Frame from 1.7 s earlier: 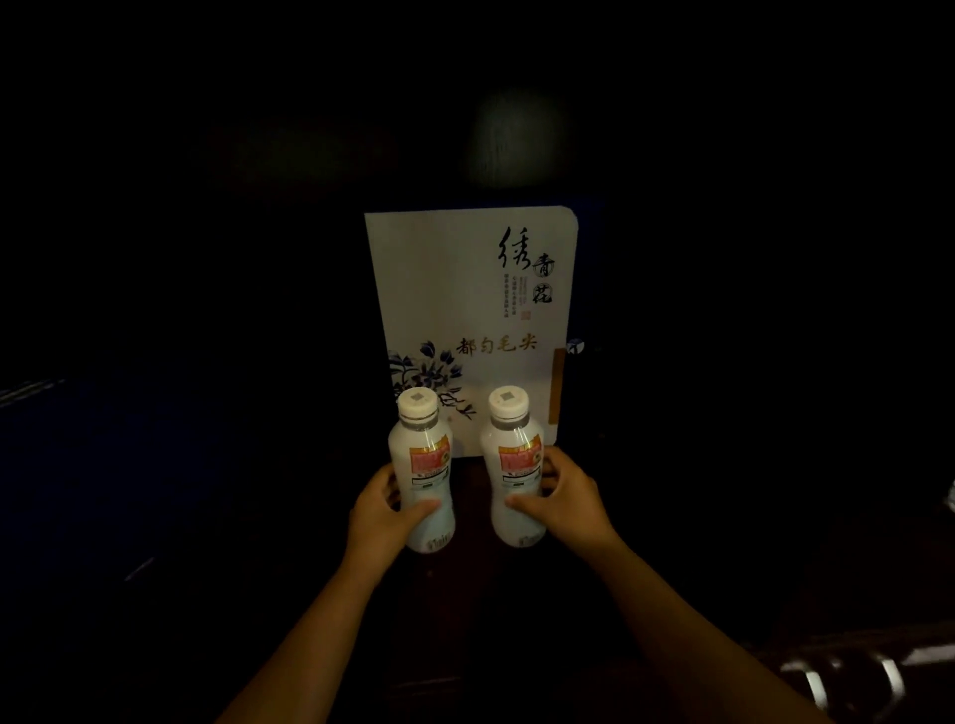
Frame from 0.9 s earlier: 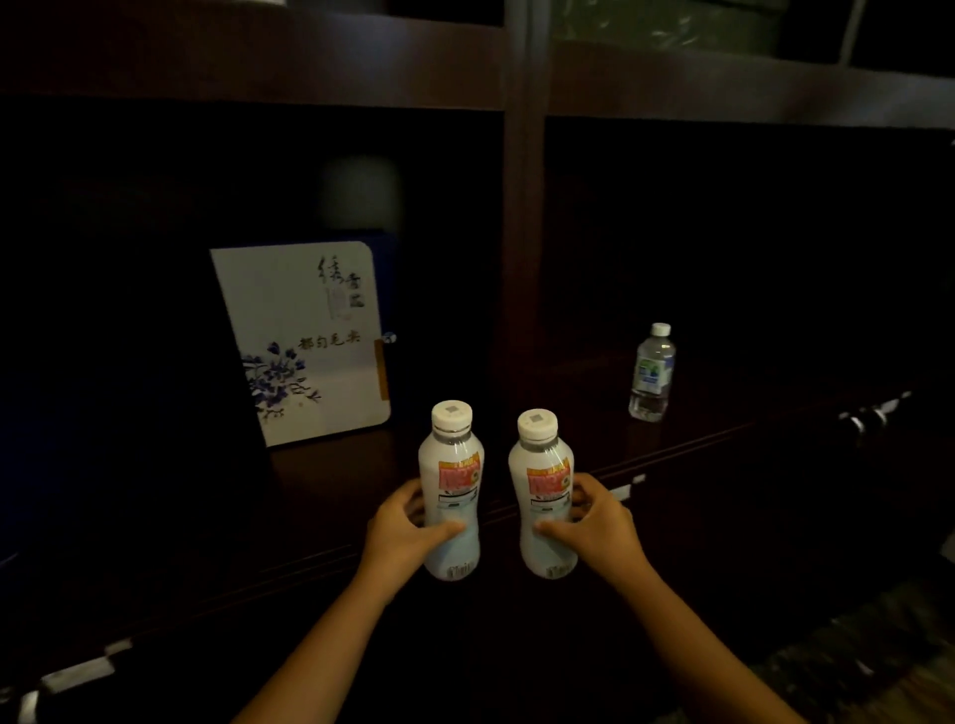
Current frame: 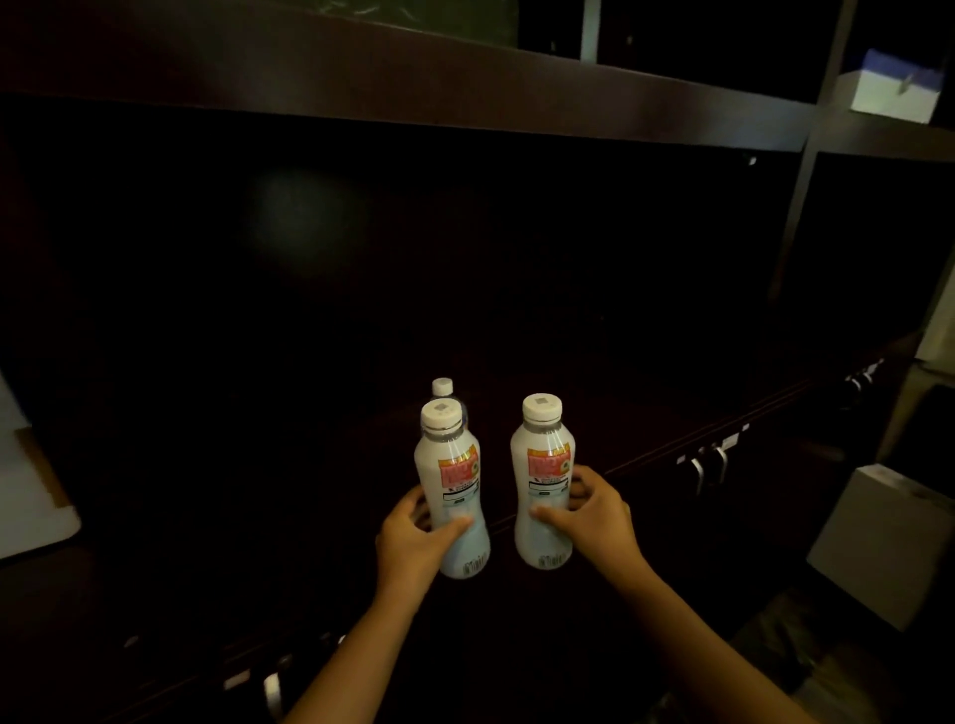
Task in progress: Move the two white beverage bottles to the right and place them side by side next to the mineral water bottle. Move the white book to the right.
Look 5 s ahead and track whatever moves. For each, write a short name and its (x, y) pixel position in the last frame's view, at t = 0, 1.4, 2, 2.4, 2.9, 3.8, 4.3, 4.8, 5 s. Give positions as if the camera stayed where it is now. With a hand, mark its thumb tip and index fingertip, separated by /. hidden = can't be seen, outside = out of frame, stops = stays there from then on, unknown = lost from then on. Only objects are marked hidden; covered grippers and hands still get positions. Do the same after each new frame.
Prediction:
white beverage bottle: (452, 491) (503, 425) stops
white beverage bottle: (543, 482) (548, 410) (550, 410) (550, 410) (550, 410) hidden hidden hidden hidden
white book-shaped box with blue flowers: (27, 478) (27, 478) (27, 478) (27, 478) (27, 478) (27, 478) (27, 478) outside outside
left hand: (469, 520)/(437, 485) (521, 441)/(502, 420) (510, 487)/(473, 456) (326, 692)/(286, 631) outside outside outside outside outside
right hand: (527, 512)/(550, 476) (546, 431)/(550, 408) (542, 455)/(553, 427) (420, 594)/(429, 537) outside/(72, 686) outside outside/(69, 374) (9, 413)/(82, 380) (7, 413)/(74, 380)

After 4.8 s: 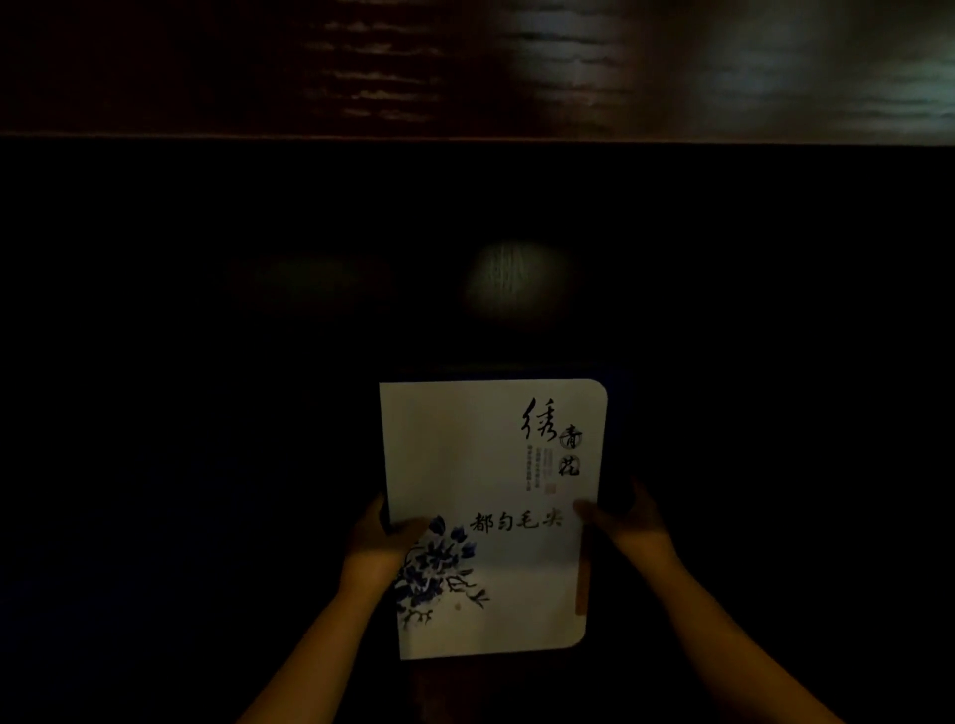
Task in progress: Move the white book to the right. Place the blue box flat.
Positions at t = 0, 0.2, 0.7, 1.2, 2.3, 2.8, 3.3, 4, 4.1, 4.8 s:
white book-shaped box with blue flowers: (495, 515) (494, 514) (494, 598) outside outside stops
left hand: (429, 521)/(402, 491) (429, 523)/(405, 492) (398, 618)/(369, 557) outside/(314, 665) outside outside outside outside outside outside
right hand: (570, 506)/(608, 473) (574, 507)/(610, 475) (601, 590)/(660, 542) (644, 718)/(704, 645) outside outside outside outside outside outside

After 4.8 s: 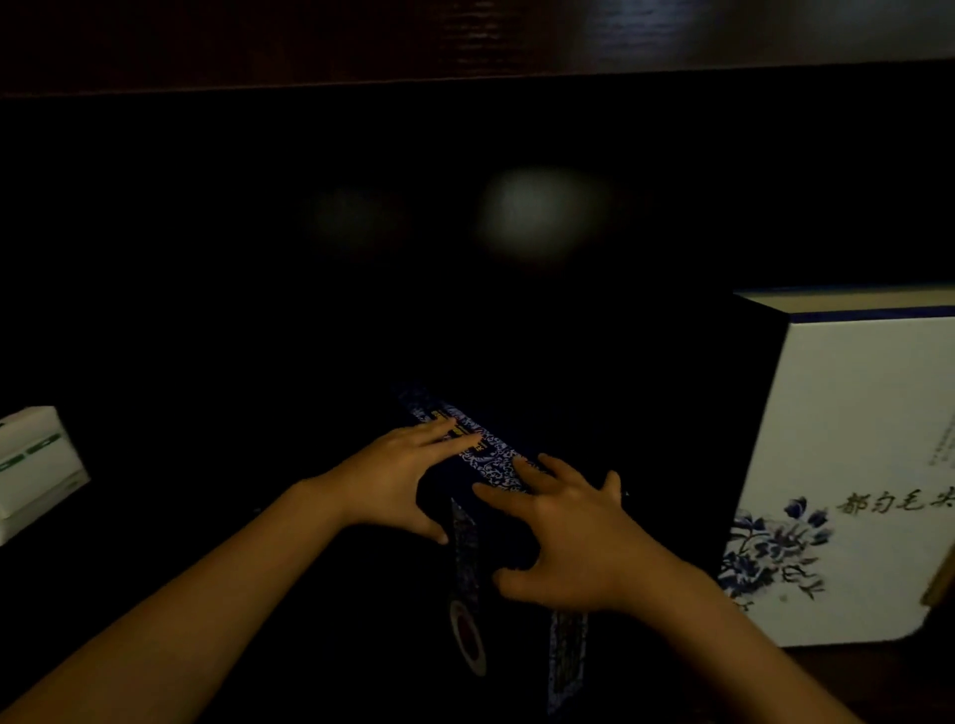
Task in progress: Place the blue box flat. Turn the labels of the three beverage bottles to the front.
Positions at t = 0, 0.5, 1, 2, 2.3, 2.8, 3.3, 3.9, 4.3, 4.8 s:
dark blue gift box: (492, 545) (434, 565) (446, 557) (446, 553) (439, 552) (430, 527) (430, 527) hidden hidden hidden
left hand: (448, 540)/(477, 424) (385, 552)/(391, 431) (409, 527)/(379, 434) (423, 530)/(386, 438) (423, 529)/(386, 437) (525, 528)/(498, 439) outside outside outside outside
right hand: (490, 576)/(472, 472) (532, 585)/(524, 461) (547, 533)/(530, 441) (559, 524)/(545, 436) (557, 523)/(545, 436) (605, 532)/(596, 459) outside outside outside outside

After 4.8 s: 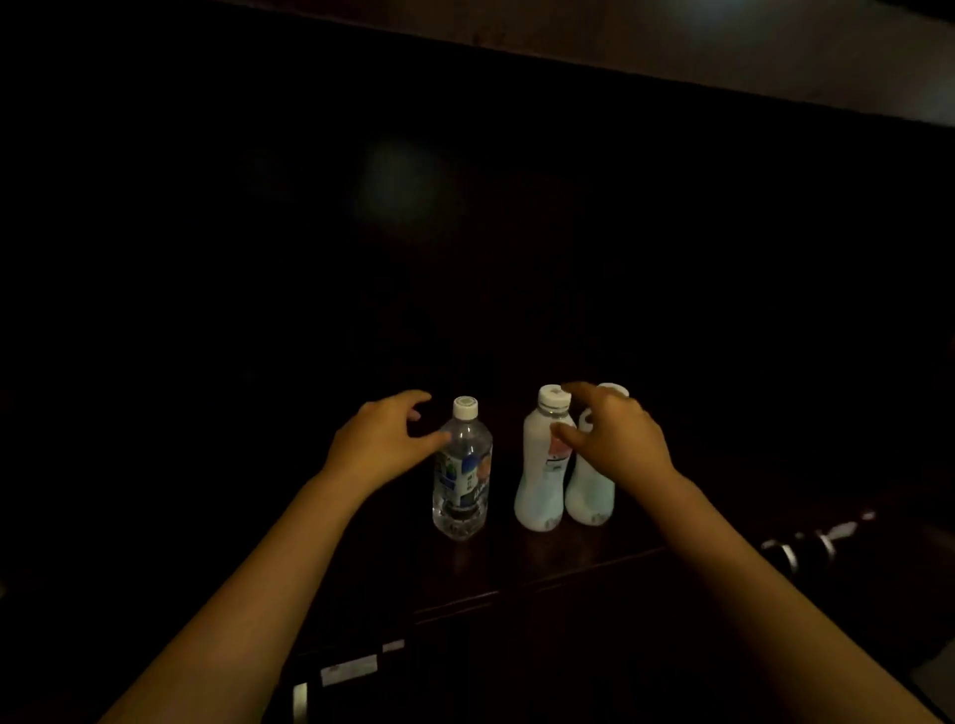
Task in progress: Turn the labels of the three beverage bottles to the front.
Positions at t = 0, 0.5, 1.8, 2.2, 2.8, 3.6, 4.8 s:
white beverage bottle: (545, 460) (546, 458) (530, 461) (523, 461) stops
white beverage bottle: (592, 481) (592, 481) (592, 481) (592, 481) (592, 481) (592, 481) (597, 449)
left hand: (451, 433)/(426, 387) (477, 405)/(454, 406) (477, 427)/(470, 407) (464, 427)/(462, 397) (475, 421)/(468, 405) (400, 455)/(379, 427) (399, 524)/(370, 495)
right hand: (551, 423)/(562, 382) (534, 395)/(559, 392) (523, 411)/(518, 363) (523, 414)/(514, 357) (512, 414)/(514, 389) (538, 395)/(541, 364) (599, 405)/(588, 356)

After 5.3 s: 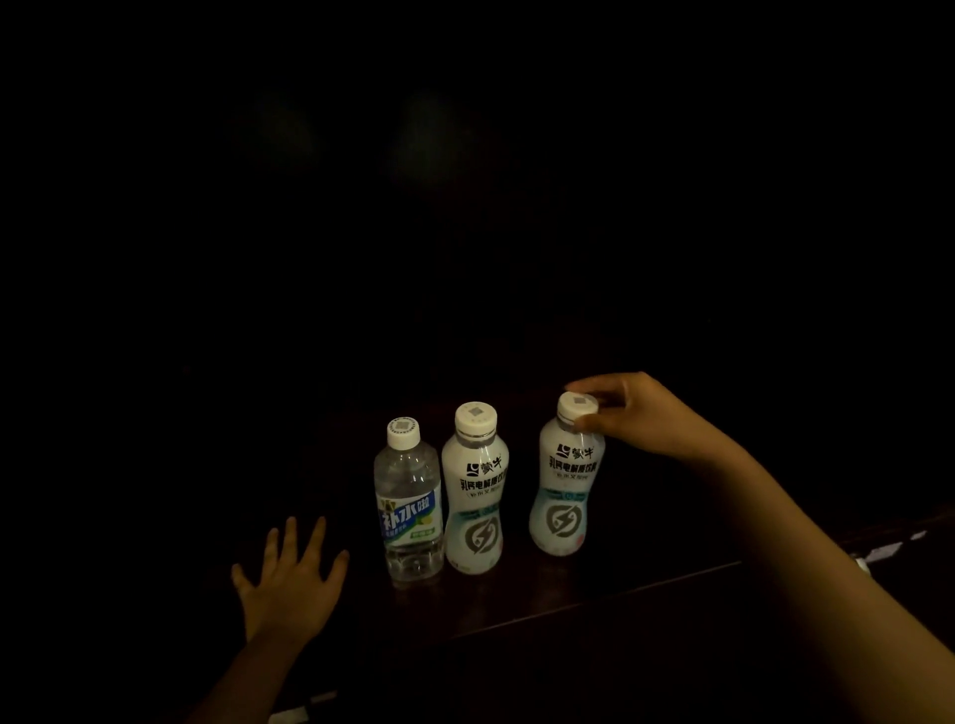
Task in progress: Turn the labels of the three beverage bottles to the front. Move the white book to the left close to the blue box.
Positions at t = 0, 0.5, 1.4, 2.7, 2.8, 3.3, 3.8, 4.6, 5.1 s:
white beverage bottle: (566, 476) (567, 474) (537, 480) (536, 483) (536, 484) (536, 484) (536, 484) hidden hidden
left hand: (344, 547)/(315, 510) (343, 546)/(315, 510) (342, 549)/(316, 512) (351, 534)/(316, 499) (346, 534)/(308, 498) outside unknown
right hand: (572, 420)/(562, 386) (576, 431)/(569, 372) (533, 529)/(538, 477) (532, 528)/(538, 479) (536, 527)/(548, 482) (376, 700)/(424, 586) unknown

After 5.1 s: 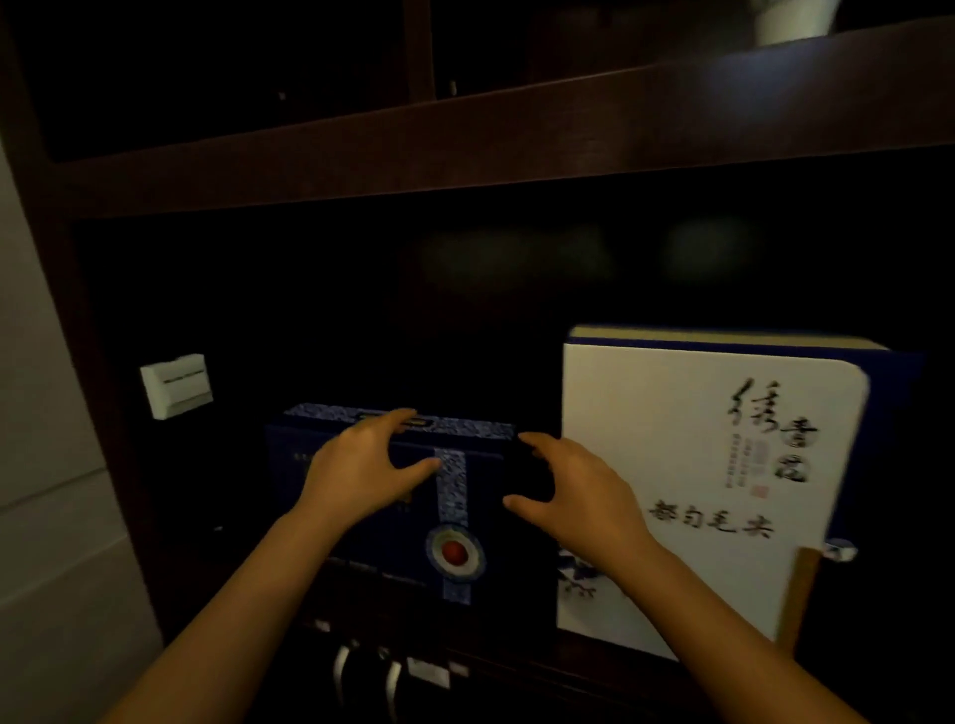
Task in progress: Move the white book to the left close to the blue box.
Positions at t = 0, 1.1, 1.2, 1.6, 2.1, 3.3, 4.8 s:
white book-shaped box with blue flowers: (709, 500) (709, 500) (709, 500) (709, 500) (709, 500) (697, 495) (648, 490)
dark blue gift box: (400, 500) (373, 492) (374, 492) (378, 492) stops
left hand: (436, 458)/(410, 400) (337, 458)/(333, 404) (338, 459)/(334, 406) (348, 457)/(343, 404) (358, 458)/(350, 404) (577, 396)/(558, 353) (537, 391)/(525, 350)
right hand: (501, 493)/(519, 420) (440, 471)/(446, 411) (440, 471)/(448, 412) (453, 468)/(464, 415) (453, 472)/(466, 417) (833, 432)/(872, 394) (781, 429)/(810, 391)

